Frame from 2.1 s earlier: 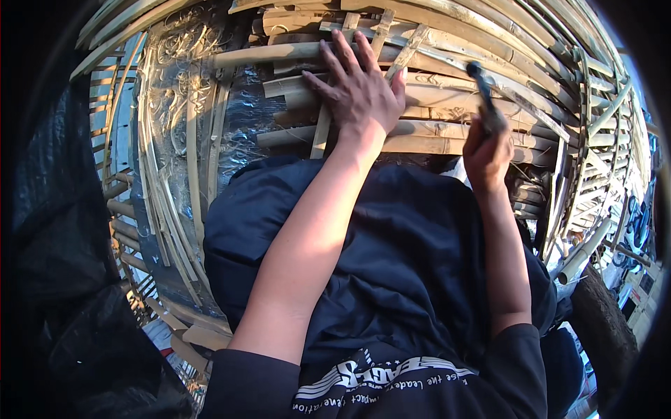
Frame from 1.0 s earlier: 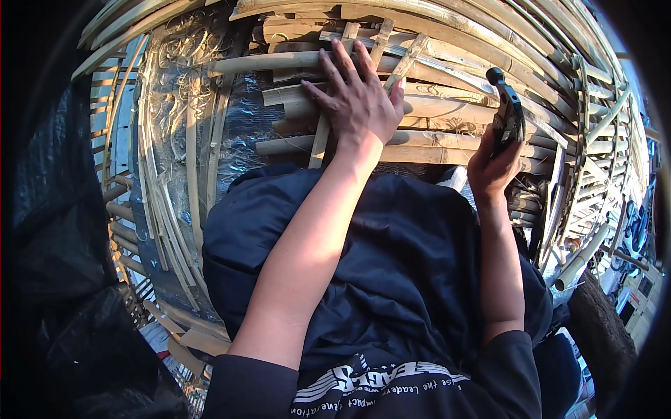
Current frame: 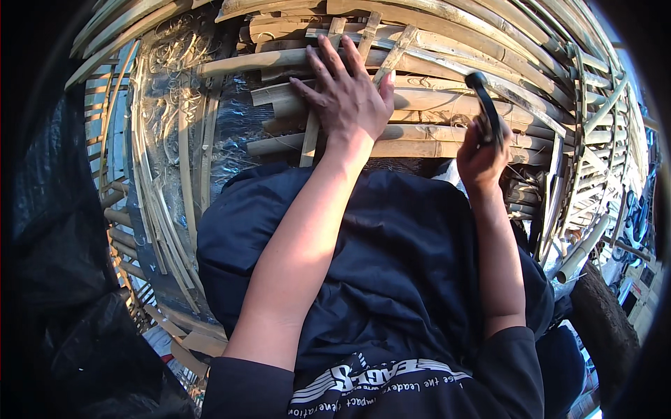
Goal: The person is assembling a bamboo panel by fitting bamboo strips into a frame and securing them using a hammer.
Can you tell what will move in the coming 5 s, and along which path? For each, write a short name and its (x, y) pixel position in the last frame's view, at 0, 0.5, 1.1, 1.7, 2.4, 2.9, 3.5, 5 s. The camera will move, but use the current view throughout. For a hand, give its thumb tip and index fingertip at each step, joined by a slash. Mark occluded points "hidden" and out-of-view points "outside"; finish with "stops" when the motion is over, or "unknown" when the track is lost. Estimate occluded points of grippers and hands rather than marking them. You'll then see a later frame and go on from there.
small black claw hammer: (488, 110) (489, 94) (489, 98) (486, 91) (495, 108) (533, 114) (506, 109) (535, 111)
right hand: (464, 120)/(484, 110) (470, 113)/(490, 103) (466, 118)/(487, 108) (469, 112)/(486, 104) (464, 121)/(484, 114) (482, 120)/(500, 119) (471, 118)/(493, 111) (486, 113)/(509, 112)

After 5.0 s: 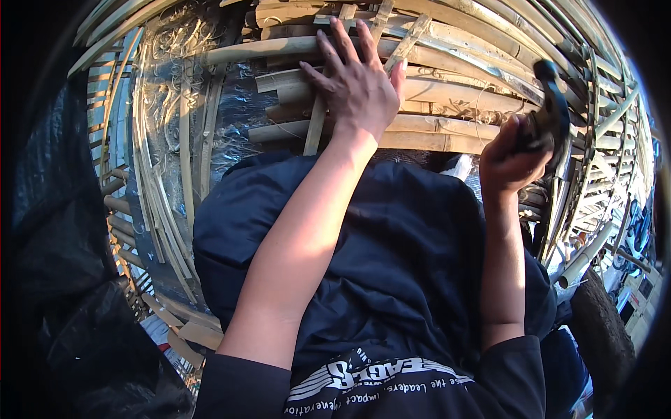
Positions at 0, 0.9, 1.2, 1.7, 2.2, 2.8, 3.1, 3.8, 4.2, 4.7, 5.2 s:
small black claw hammer: (549, 110) (469, 88) (490, 84) (518, 89) (531, 89) (546, 88) (560, 92) (560, 95) (559, 96) (552, 92) (528, 94)
bamboo strip frame with three cross slats: (459, 56) (461, 60) (455, 55) (459, 57) (487, 69) (488, 64) (496, 56) (499, 64) (497, 63) (490, 68) (469, 64)
left hand: (397, 63)/(359, 23) (398, 66)/(360, 26) (392, 63)/(353, 25) (397, 65)/(357, 26) (439, 58)/(442, 29) (417, 39)/(424, 28) (419, 36)/(426, 23) (432, 34)/(431, 25) (427, 32)/(428, 26) (426, 46)/(433, 23) (377, 71)/(335, 31)
right hand: (499, 109)/(523, 109) (461, 106)/(476, 101) (469, 105)/(485, 105) (492, 111)/(490, 111) (513, 98)/(509, 104) (532, 93)/(519, 100) (548, 93)/(534, 100) (547, 96)/(531, 103) (547, 95)/(531, 102) (540, 95)/(526, 97) (512, 113)/(512, 112)

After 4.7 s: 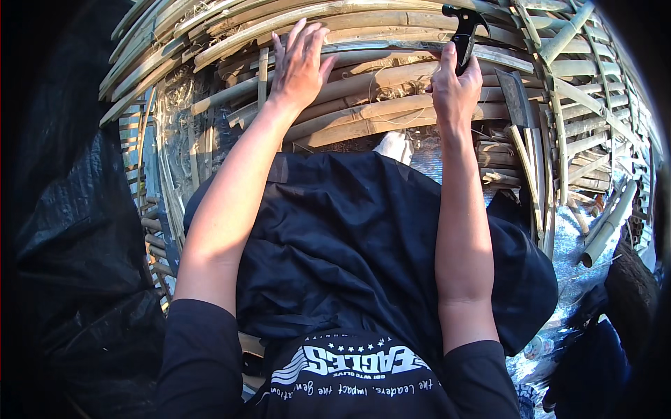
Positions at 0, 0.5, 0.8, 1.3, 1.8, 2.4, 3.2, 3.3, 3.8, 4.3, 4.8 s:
small black claw hammer: (463, 37) (424, 49) (379, 60) (368, 58) (373, 64) (379, 64) (383, 65) (383, 66) (386, 61) (384, 65) (366, 70)
bamboo strip frame with three cross slats: (398, 45) (380, 51) (375, 51) (371, 52) (368, 54) (368, 55) (365, 53) stops
left hand: (334, 53)/(328, 33) (309, 87)/(273, 67) (315, 86)/(277, 65) stops
right hand: (446, 45)/(443, 55) (412, 73)/(422, 74) (371, 88)/(381, 73) (367, 88)/(375, 69) (375, 89)/(384, 75) (372, 91)/(382, 76) (370, 88)/(383, 73) (372, 91)/(384, 78) (372, 91)/(382, 76) (380, 93)/(392, 80) (368, 88)/(382, 77)

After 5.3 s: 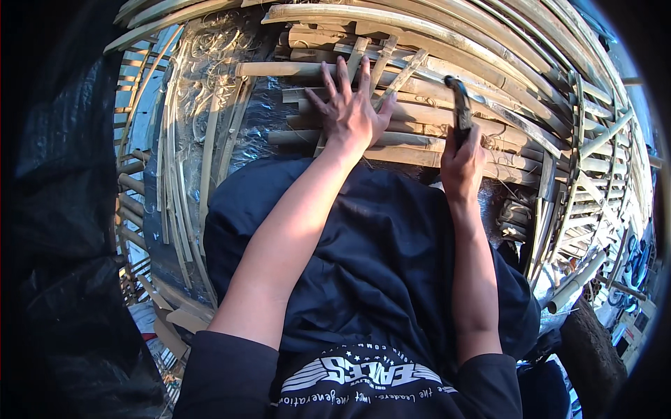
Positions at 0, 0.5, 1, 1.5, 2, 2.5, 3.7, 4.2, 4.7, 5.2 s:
small black claw hammer: (461, 107) (452, 109) (452, 110) (445, 108) (467, 109) (459, 108) (466, 106) (499, 105) (524, 120) (534, 94)
bamboo strip frame with three cross slats: (457, 89) (452, 91) (454, 92) (453, 90) (457, 89) (455, 90) (470, 95) (475, 96) (485, 92) (474, 43)
left hand: (392, 97)/(364, 57) (389, 96)/(362, 55) (389, 100)/(362, 60) (389, 99)/(361, 58) (392, 97)/(365, 58) (394, 98)/(365, 57) (391, 100)/(360, 52) (425, 79)/(429, 69) (425, 64)/(428, 61) (405, 26)/(402, 30)
right hand: (446, 130)/(463, 128) (449, 125)/(460, 127) (440, 129)/(452, 128) (438, 129)/(449, 129) (450, 125)/(462, 129) (452, 125)/(463, 125) (453, 119)/(464, 125) (486, 114)/(488, 122) (511, 119)/(508, 126) (519, 98)/(512, 92)

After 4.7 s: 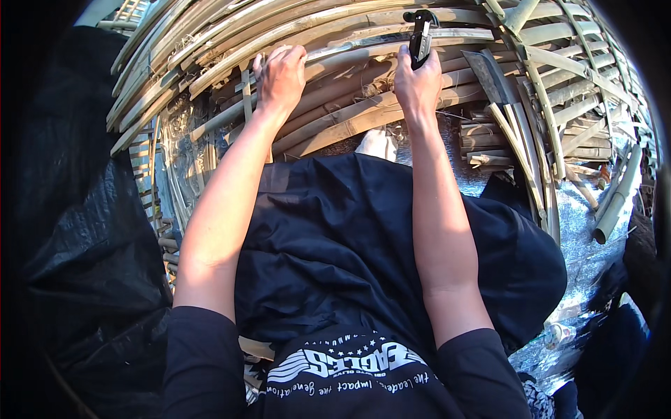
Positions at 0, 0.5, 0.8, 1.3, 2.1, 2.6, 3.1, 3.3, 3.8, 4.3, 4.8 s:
small black claw hammer: (420, 38) (348, 13) (334, 18) (356, 14) (433, 18) (537, 70) (524, 62) (520, 58) (461, 38) (390, 49) (390, 49)
bamboo strip frame with three cross slats: (372, 41) (294, 21) (232, 21) (204, 30) (244, 27) (377, 47) (377, 61) (371, 64) (363, 62) stops
left hand: (302, 58)/(303, 54) (260, 47)/(263, 49) (225, 51)/(230, 49) (210, 60)/(210, 57) (232, 52)/(235, 52) (294, 66)/(294, 62) (307, 71)/(309, 69) (309, 70)/(310, 70) (284, 99)/(240, 88) (296, 96)/(254, 86) (299, 95)/(265, 83)
right hand: (402, 47)/(413, 55) (321, 32)/(332, 30) (312, 41)/(330, 35) (331, 33)/(341, 32) (411, 18)/(408, 13) (513, 53)/(517, 55) (498, 48)/(500, 50) (495, 44)/(501, 47) (435, 38)/(442, 44) (376, 62)/(392, 66) (377, 63)/(394, 66)

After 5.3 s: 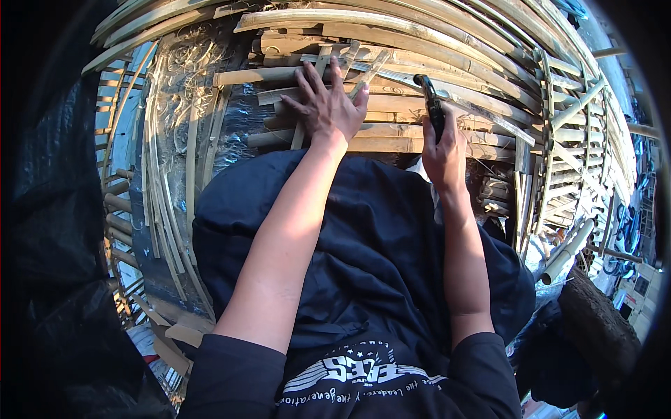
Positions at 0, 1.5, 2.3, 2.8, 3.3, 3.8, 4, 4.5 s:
small black claw hammer: (433, 104) (444, 104) (428, 104) (432, 102) (450, 103) (452, 108) (428, 99) (429, 99)
right hand: (426, 121)/(434, 107) (429, 121)/(442, 112) (418, 125)/(435, 114) (418, 122)/(432, 114) (417, 118)/(432, 110) (429, 122)/(446, 118) (414, 116)/(426, 112) (416, 119)/(434, 115)

